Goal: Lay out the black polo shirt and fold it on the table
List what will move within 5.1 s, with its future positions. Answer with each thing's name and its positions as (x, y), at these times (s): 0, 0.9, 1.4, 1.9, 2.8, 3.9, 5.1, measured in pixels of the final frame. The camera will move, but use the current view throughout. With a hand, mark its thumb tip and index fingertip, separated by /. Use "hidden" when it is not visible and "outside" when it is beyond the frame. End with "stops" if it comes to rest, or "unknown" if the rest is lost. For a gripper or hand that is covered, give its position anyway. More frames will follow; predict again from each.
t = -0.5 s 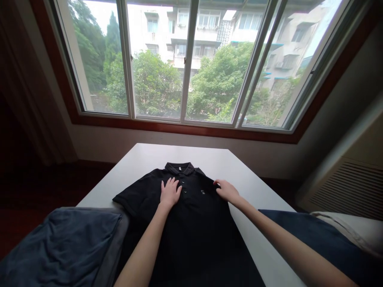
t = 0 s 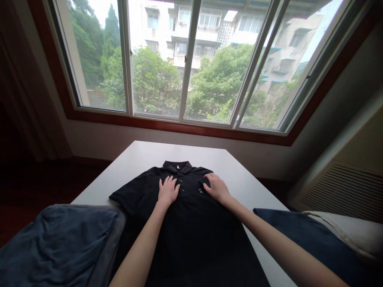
black polo shirt: (186, 230) (186, 236) (183, 255) (193, 262) (190, 246) hidden hidden
left hand: (179, 185)/(177, 180) (178, 185)/(177, 180) (177, 185)/(176, 180) (178, 185)/(176, 180) (161, 181)/(153, 175) unknown
right hand: (207, 185)/(206, 179) outside/(224, 257) unknown

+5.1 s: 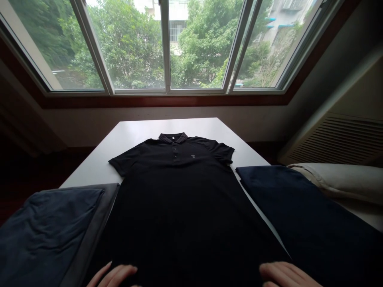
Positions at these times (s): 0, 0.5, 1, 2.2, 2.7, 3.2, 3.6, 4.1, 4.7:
black polo shirt: hidden (179, 214) (179, 214) (180, 205) stops

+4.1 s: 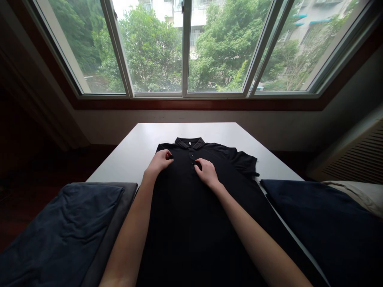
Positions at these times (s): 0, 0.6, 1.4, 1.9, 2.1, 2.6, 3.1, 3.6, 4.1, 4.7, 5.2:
black polo shirt: (195, 214) (195, 214) (195, 213) (194, 213) (193, 211) (194, 206) stops
left hand: (172, 160)/(172, 158) (177, 168)/(174, 165) (148, 170)/(147, 170) (164, 158)/(165, 154) (170, 161)/(167, 155) (175, 153)/(173, 148) (179, 149)/(173, 146) (179, 150)/(174, 145) (178, 150)/(175, 146) (199, 160)/(200, 154) (196, 161)/(197, 156)

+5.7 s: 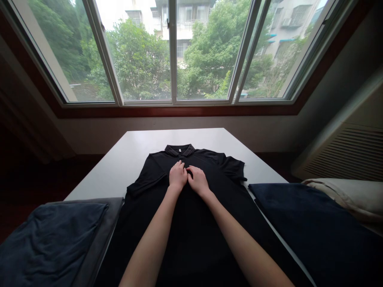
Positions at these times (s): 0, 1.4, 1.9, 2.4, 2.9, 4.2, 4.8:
right hand: (189, 174)/(186, 170) (189, 174)/(186, 170) (189, 174)/(186, 170) (226, 161)/(224, 160) unknown

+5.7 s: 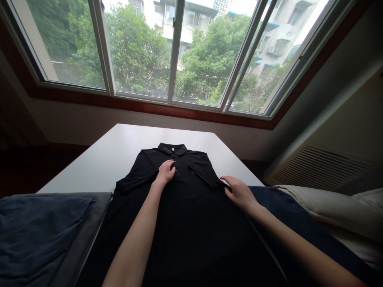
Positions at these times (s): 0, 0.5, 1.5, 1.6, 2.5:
left hand: (174, 167)/(175, 162) (174, 167)/(175, 162) (174, 167)/(175, 161) (174, 167)/(176, 161) (170, 160)/(169, 154)
right hand: (227, 187)/(219, 180) (232, 187)/(229, 188) (204, 161)/(204, 157) (203, 161)/(204, 156) (200, 161)/(202, 156)

